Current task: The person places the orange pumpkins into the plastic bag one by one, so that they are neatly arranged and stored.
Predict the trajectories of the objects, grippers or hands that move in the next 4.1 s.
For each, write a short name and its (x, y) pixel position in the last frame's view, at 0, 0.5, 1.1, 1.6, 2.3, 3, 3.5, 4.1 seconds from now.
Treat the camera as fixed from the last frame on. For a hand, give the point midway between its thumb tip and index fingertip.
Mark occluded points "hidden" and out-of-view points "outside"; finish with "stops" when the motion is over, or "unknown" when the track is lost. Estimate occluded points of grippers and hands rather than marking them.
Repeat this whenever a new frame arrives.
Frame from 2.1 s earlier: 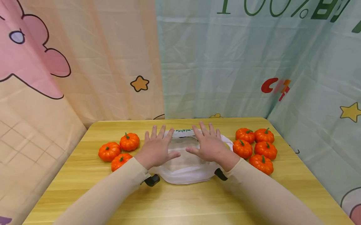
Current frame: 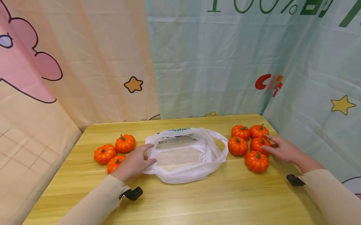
small orange pumpkin: (261, 146) (261, 144) (262, 144) (259, 137) (238, 128) (206, 129) (178, 137) (166, 143)
right hand: (263, 142) (262, 145) (263, 144) (261, 137) (240, 128) (209, 129) (179, 137) (166, 143)

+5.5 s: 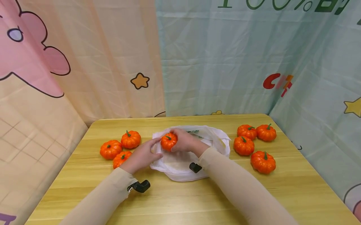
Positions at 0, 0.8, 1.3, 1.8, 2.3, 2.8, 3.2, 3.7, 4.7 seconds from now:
right hand: (169, 142) (169, 143) (168, 142) (168, 142) (168, 142) (170, 138) (185, 124) (218, 123) (250, 141)

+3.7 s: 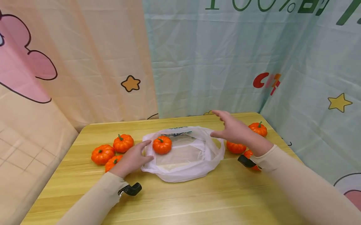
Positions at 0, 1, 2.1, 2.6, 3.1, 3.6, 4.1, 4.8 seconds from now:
right hand: (210, 123) (242, 140) (253, 159) stops

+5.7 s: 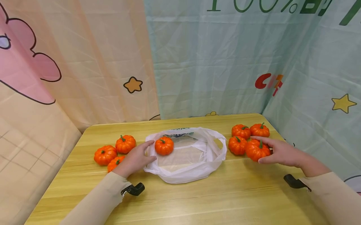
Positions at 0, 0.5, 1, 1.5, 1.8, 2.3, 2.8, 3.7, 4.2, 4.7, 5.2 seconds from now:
small orange pumpkin: (258, 151) (236, 137) (209, 132) (185, 130) (180, 139) (182, 143) (181, 139) (181, 142) stops
right hand: (254, 149) (234, 136) (205, 131) (181, 130) (176, 139) (179, 143) (178, 139) (180, 143) stops

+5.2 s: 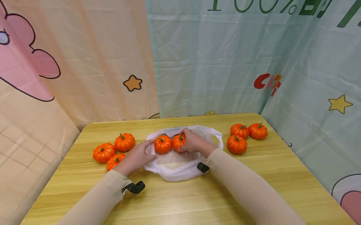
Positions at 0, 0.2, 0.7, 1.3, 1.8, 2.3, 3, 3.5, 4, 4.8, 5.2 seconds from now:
small orange pumpkin: (236, 145) (236, 145) (236, 145) (236, 145) (236, 145) (236, 145) (236, 145) (238, 144) (238, 144) (238, 144) (240, 138)
right hand: (178, 143) (178, 142) (179, 140) (187, 127) (214, 124) (231, 130) (235, 140) (237, 141) (237, 144) (238, 144) (240, 138)

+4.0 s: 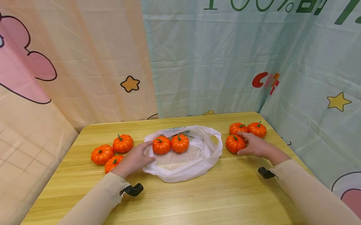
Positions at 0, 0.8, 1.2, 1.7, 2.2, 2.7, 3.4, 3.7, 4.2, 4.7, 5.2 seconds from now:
small orange pumpkin: (235, 144) (236, 144) (237, 138) (232, 129) (215, 115) (180, 108) (175, 127) (181, 132) (191, 137) (195, 139) (196, 140)
right hand: (236, 144) (237, 144) (238, 138) (234, 129) (218, 115) (183, 108) (177, 127) (183, 131) (193, 137) (198, 138) (200, 139)

